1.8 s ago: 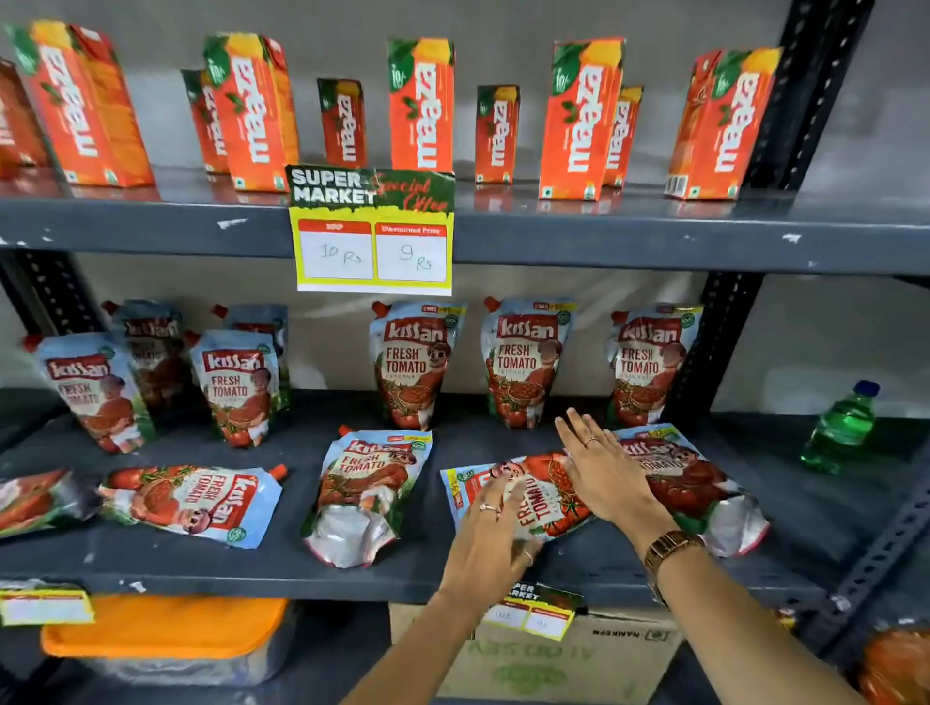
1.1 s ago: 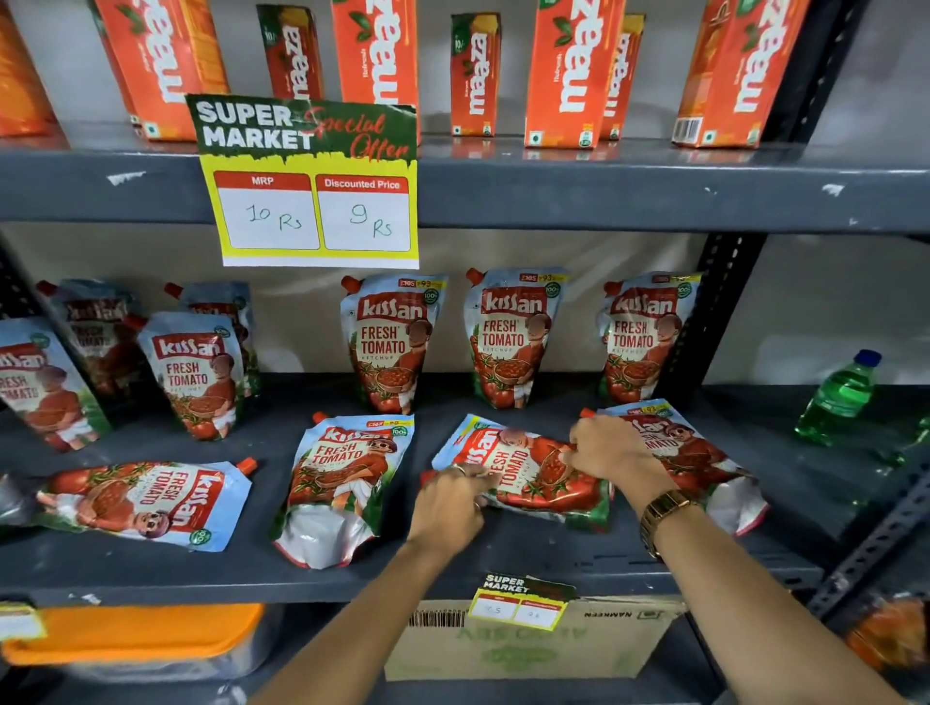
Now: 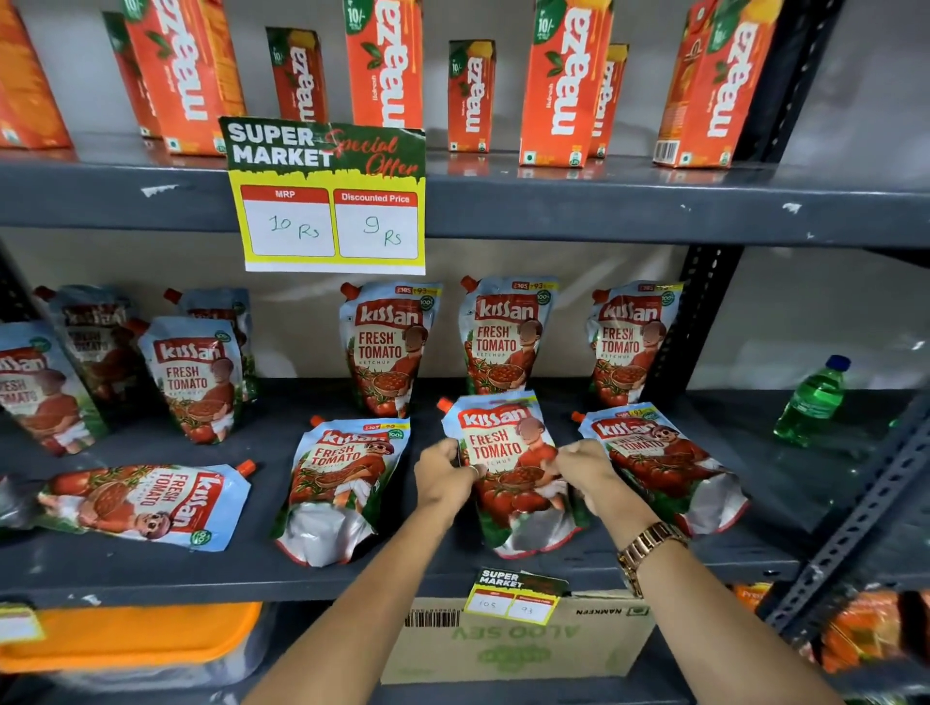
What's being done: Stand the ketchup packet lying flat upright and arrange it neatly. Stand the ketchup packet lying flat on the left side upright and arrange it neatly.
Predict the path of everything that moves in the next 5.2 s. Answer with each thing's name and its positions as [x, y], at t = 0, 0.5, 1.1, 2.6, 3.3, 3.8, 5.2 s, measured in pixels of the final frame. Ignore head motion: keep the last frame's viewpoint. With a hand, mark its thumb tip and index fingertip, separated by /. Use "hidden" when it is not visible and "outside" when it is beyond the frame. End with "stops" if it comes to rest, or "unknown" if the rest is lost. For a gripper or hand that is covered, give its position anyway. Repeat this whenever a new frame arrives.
large Kissan ketchup pouch: [509, 471] [492, 421] stops
large Kissan ketchup pouch: [666, 465] [666, 465] [666, 465] [668, 449] [729, 421] stops
left hand: [483, 472]/[474, 452] [455, 440]/[445, 408] [502, 414]/[493, 397] [659, 459]/[639, 437] [696, 438]/[683, 419] [576, 385]/[577, 376] [300, 489]/[304, 482]
right hand: [542, 466]/[551, 465] [518, 447]/[525, 422] [623, 440]/[617, 429] [704, 429]/[694, 437] [764, 441]/[786, 424] [660, 424]/[659, 409] [371, 485]/[369, 481]

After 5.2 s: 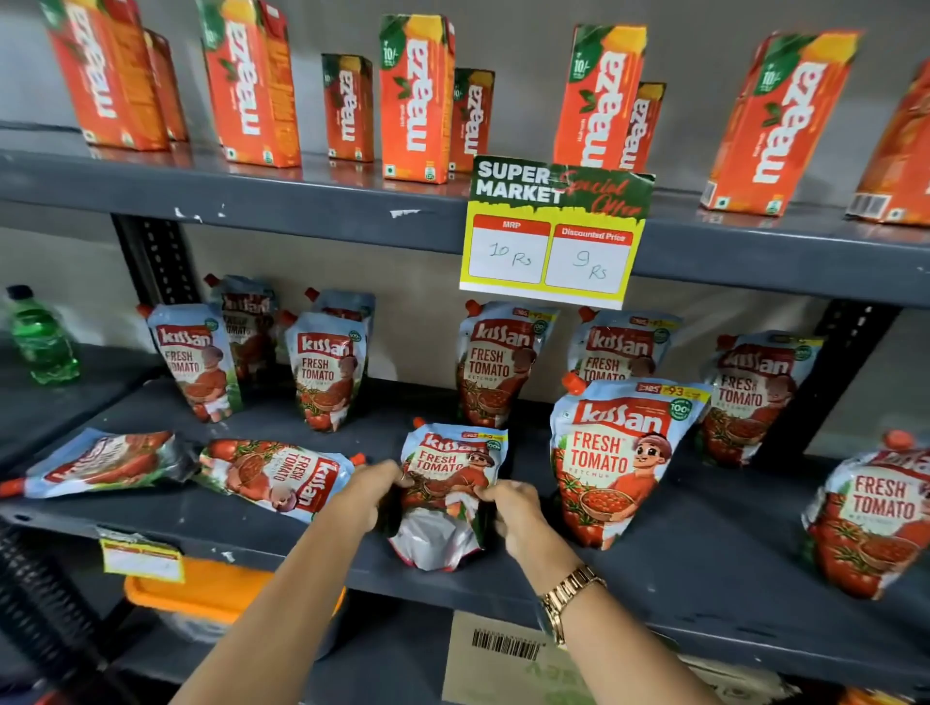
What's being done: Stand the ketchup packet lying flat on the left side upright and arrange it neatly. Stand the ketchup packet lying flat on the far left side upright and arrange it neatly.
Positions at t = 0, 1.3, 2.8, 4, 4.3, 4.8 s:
large Kissan ketchup pouch: [443, 491] [445, 438] stops
small Kissan ketchup pouch: [273, 477] [273, 477] [262, 475] [233, 415] stops
left hand: [410, 490]/[411, 483] [273, 453]/[273, 439] [237, 481]/[200, 488] [83, 469]/[77, 450] [65, 477]/[50, 473] [88, 479]/[58, 490]
right hand: [475, 499]/[475, 494] [356, 479]/[359, 469] [298, 469]/[307, 460] [211, 413]/[215, 400] [144, 416]/[151, 390] [153, 434]/[178, 429]

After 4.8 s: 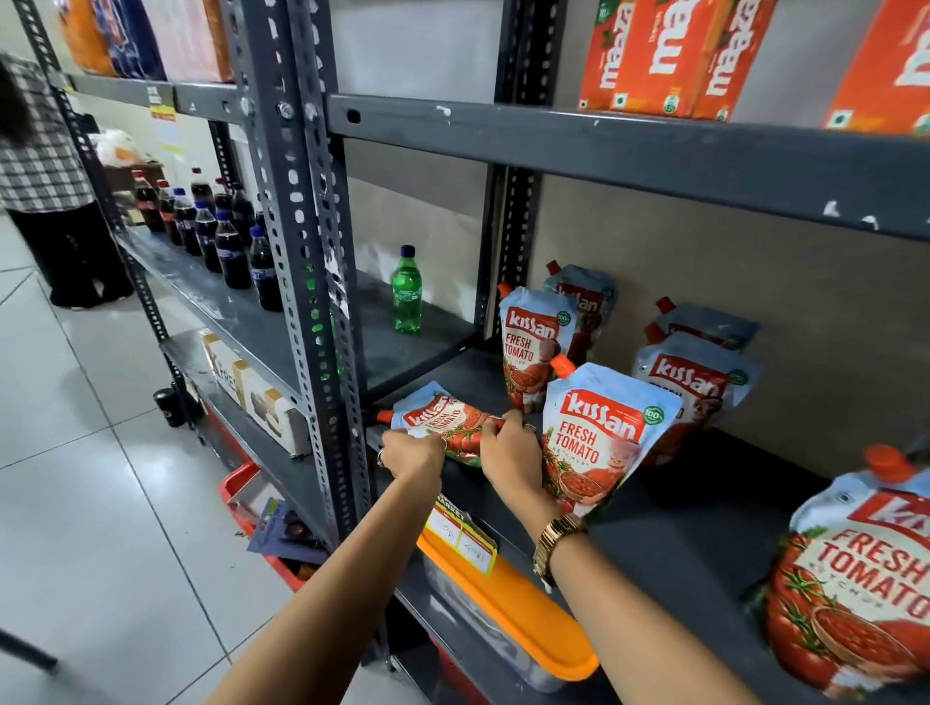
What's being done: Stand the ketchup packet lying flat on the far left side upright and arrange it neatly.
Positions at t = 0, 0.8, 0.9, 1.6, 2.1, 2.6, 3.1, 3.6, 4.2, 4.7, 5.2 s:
small Kissan ketchup pouch: [599, 439] [599, 439] [599, 439] [599, 439] [599, 439] [599, 439] [599, 439] [597, 438] [611, 461] [610, 471] [616, 475]
small Kissan ketchup pouch: [443, 422] [446, 416] [445, 404] [434, 372] [454, 385] [471, 397] stops
left hand: [434, 439]/[409, 437] [407, 413]/[404, 416] [407, 408]/[410, 405] [403, 395]/[407, 388] [425, 400]/[429, 402] [436, 419]/[440, 419] [447, 438]/[444, 434] [549, 456]/[538, 443] [563, 477]/[563, 467] [560, 503]/[544, 480] [637, 528]/[637, 549]
right hand: [495, 418]/[508, 417] [431, 431]/[442, 436] [429, 432]/[440, 428] [438, 433]/[452, 415] [459, 448]/[473, 428] [477, 474]/[492, 443] [540, 464]/[538, 468] [578, 486]/[611, 489] [584, 519]/[623, 526] [607, 546]/[649, 529] [786, 614]/[813, 631]

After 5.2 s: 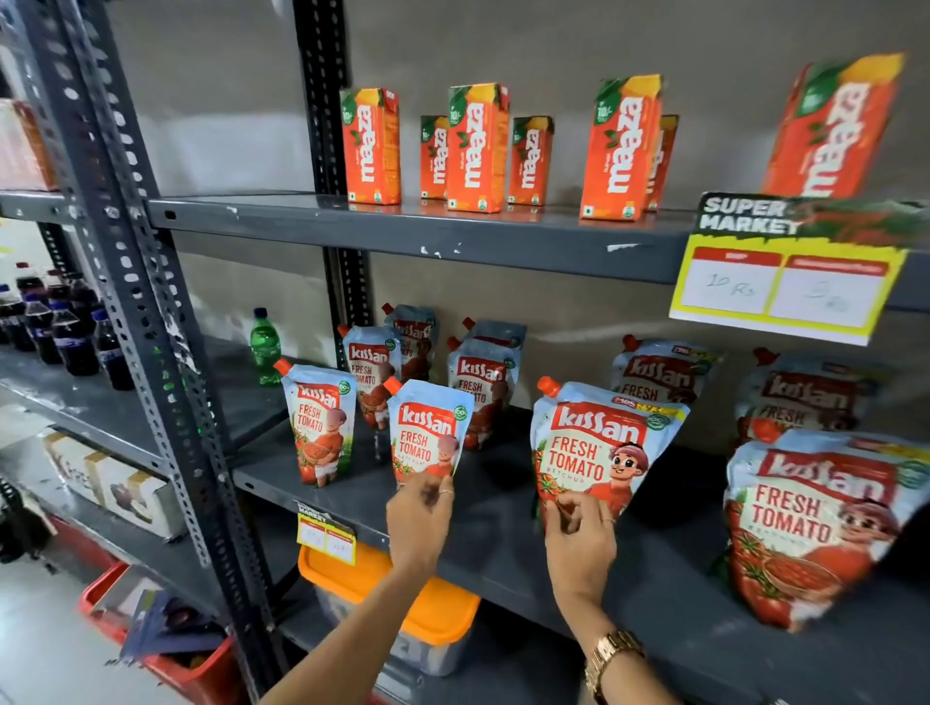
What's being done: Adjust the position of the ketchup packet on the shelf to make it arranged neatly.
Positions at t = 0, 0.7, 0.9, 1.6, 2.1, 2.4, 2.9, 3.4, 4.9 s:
large Kissan ketchup pouch: [806, 523] [806, 523] [806, 523] [806, 523] [806, 523] [782, 518] [775, 521] [825, 552] [799, 545]
large Kissan ketchup pouch: [593, 458] [585, 467] [601, 478] [640, 501] [649, 503] stops
left hand: [446, 479]/[445, 493] [553, 508]/[550, 504] [562, 517]/[562, 524] [594, 534]/[583, 546] [644, 527]/[636, 557] [728, 567]/[710, 560] [773, 601]/[728, 550] [816, 628]/[786, 597] outside
right hand: [546, 509]/[558, 512] [580, 536]/[613, 527] [592, 549]/[628, 538] [629, 579]/[662, 559] [785, 566]/[795, 567] [812, 573]/[870, 568] [831, 595]/[844, 583] [890, 638]/[914, 632] outside

